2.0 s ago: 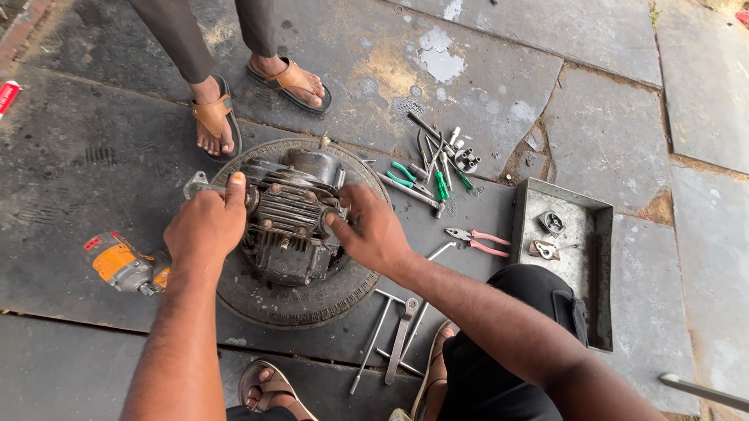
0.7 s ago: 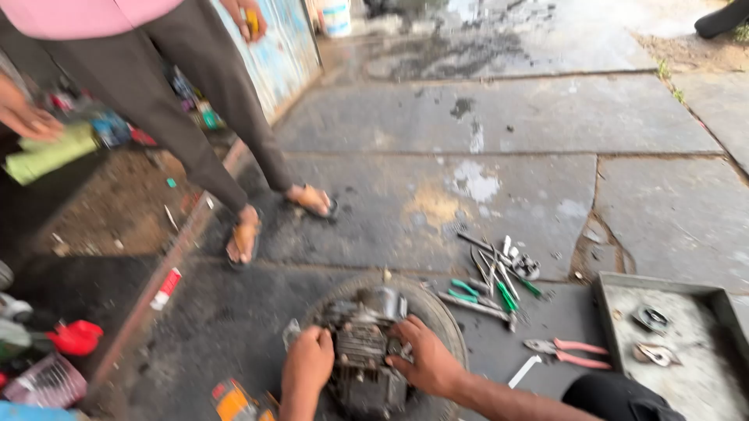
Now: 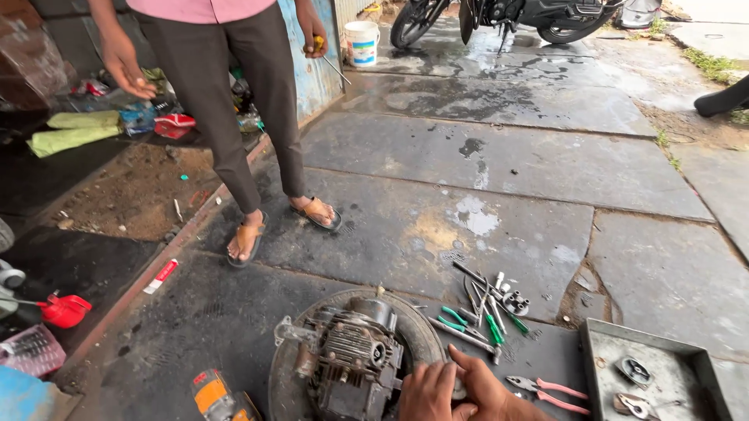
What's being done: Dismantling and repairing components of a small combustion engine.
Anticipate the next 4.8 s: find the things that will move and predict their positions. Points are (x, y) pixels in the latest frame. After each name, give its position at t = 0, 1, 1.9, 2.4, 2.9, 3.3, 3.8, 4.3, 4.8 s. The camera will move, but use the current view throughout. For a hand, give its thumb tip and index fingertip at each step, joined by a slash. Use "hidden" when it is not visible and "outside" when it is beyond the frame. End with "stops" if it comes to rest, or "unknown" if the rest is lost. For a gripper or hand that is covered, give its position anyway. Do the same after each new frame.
small combustion engine: (349, 357) (349, 357) (349, 357) (349, 357) (343, 329) (342, 324) (346, 332) (368, 349) (374, 356)
left hand: (471, 408)/(450, 366) outside/(391, 419) outside (226, 344)/(212, 353) (277, 329)/(294, 336) (297, 325)/(295, 336) (310, 329)/(303, 334) (338, 323)/(333, 337) (363, 317)/(360, 326)
right hand: (450, 345)/(427, 368) (585, 346)/(590, 354) outside outside (417, 322)/(401, 349) (393, 323)/(381, 355) (402, 330)/(382, 360) (437, 334)/(408, 364) (454, 345)/(421, 372)

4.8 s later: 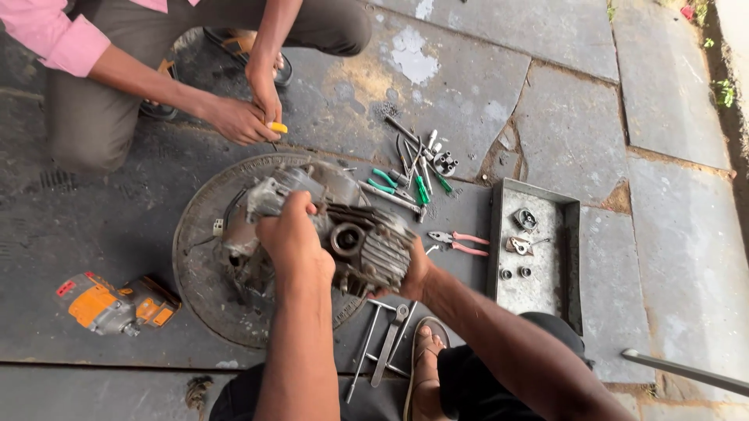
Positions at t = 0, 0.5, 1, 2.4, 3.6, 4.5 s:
small combustion engine: (314, 234) (296, 250) (299, 247) (281, 212) stops
left hand: (304, 194)/(300, 204) (364, 227)/(364, 229) (371, 236)/(360, 224) (326, 273)/(320, 262) (334, 333)/(329, 330) (347, 320)/(339, 317)
right hand: (390, 219)/(355, 242) (390, 230)/(371, 242) (431, 220)/(413, 229) (402, 198)/(387, 202) (386, 278)/(386, 272) (392, 192)/(393, 202)

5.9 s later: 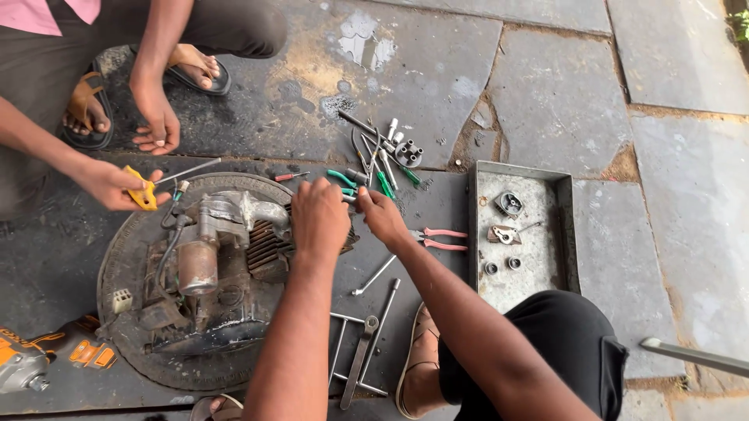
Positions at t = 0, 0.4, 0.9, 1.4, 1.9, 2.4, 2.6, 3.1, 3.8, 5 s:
small combustion engine: (222, 269) (236, 278) (230, 282) (238, 299) (240, 298) (248, 282) (233, 266) (237, 277) (242, 274) (237, 285)
left hand: (347, 204)/(340, 200) (363, 260)/(357, 250) (352, 219)/(347, 222) (372, 269)/(357, 238) (313, 228)/(302, 231) (220, 277)/(177, 273) (210, 261)/(170, 260) (214, 274)/(179, 270) (214, 268)/(176, 264) (268, 290)/(211, 271)
right hand: (357, 191)/(355, 207) (339, 163)/(322, 205) (356, 221)/(359, 225) (361, 234)/(363, 237) (368, 232)/(372, 241) (350, 229)/(360, 246) (331, 192)/(344, 206) (340, 204)/(348, 207) (341, 210)/(345, 221) (312, 248)/(317, 258)

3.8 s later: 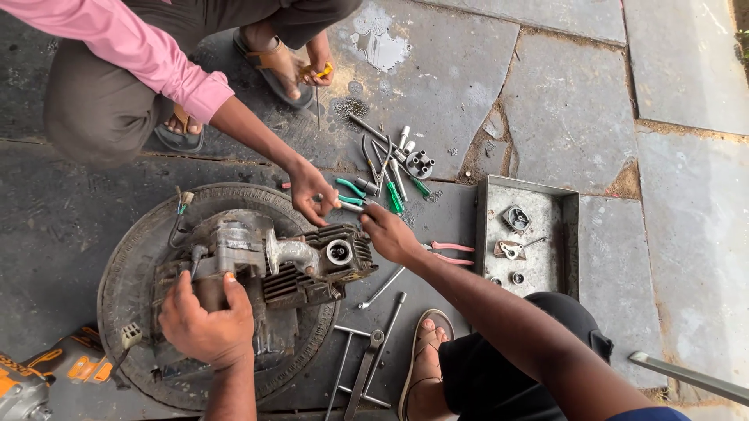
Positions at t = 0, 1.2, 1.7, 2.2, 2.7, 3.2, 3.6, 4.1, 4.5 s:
small combustion engine: (252, 281) (250, 306) (304, 325) (279, 327) (296, 335) (266, 284) (283, 292) (284, 281) (289, 280)
left hand: (228, 277)/(186, 274) (285, 302)/(226, 282) (311, 348)/(273, 320) (245, 384)/(226, 403) unknown
right hand: (360, 216)/(361, 227) (337, 261)/(339, 270) (361, 355)/(361, 351) (349, 333)/(355, 332) (374, 340)/(376, 341) (335, 266)/(330, 281) (345, 220)/(338, 224) (352, 205)/(351, 211) (369, 278)/(368, 293)

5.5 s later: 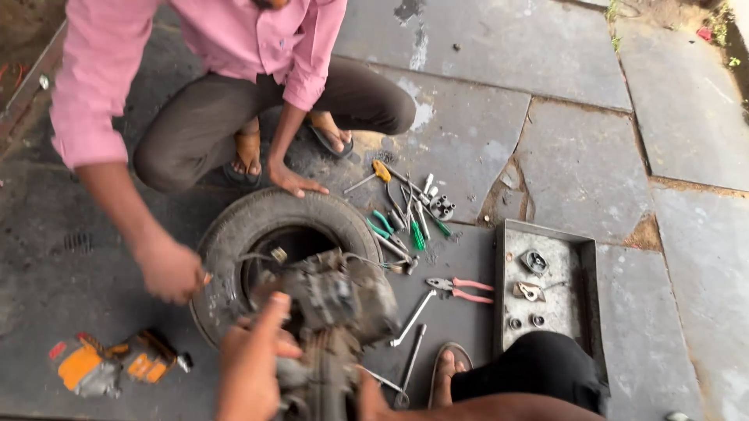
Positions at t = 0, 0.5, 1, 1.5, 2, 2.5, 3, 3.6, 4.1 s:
small combustion engine: (325, 322) (293, 286) (278, 282) (273, 268) (276, 256) (274, 262) (280, 284) (270, 292) (273, 254)
left hand: (281, 296)/(283, 309) (222, 223)/(223, 241) (212, 215)/(214, 232) (213, 230)/(192, 227) (219, 221)/(196, 225) (225, 285)/(196, 267) (238, 329)/(194, 305) (195, 343)/(172, 306) (186, 279)/(173, 263)
right hand: (352, 362)/(330, 362) (309, 331)/(281, 365) (290, 329)/(258, 364) (267, 340)/(258, 366) (310, 318)/(306, 331) (403, 249)/(390, 258) (381, 239)/(379, 251) (335, 251)/(361, 257) (345, 237)/(359, 225)

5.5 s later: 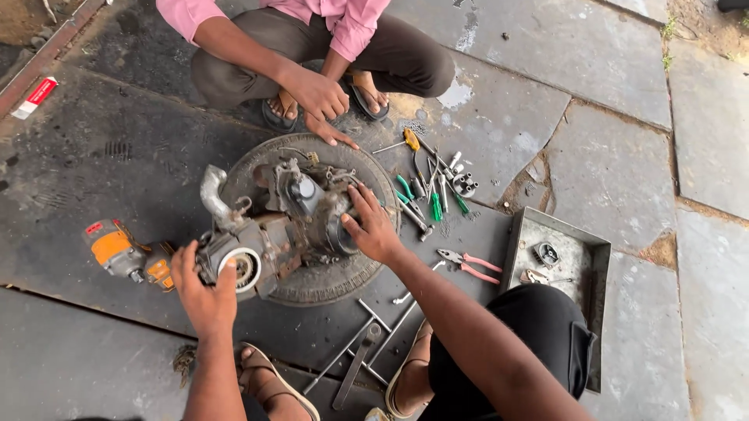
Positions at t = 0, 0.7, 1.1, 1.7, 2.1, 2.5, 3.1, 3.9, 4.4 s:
left hand: (232, 267)/(197, 244) (367, 285)/(352, 272) (377, 264)/(370, 222) (317, 292)/(316, 301) (327, 283)/(299, 301) (359, 304)/(305, 293) (353, 308)/(305, 291) (355, 304)/(305, 289) (361, 140)/(310, 134)
right hand: (343, 218)/(352, 187) (399, 231)/(363, 256) (384, 265)/(376, 276) (385, 264)/(383, 266) (381, 252)/(379, 265) (377, 268)/(374, 277) (449, 179)/(442, 191) (427, 174)/(422, 185) (413, 177)/(424, 177)

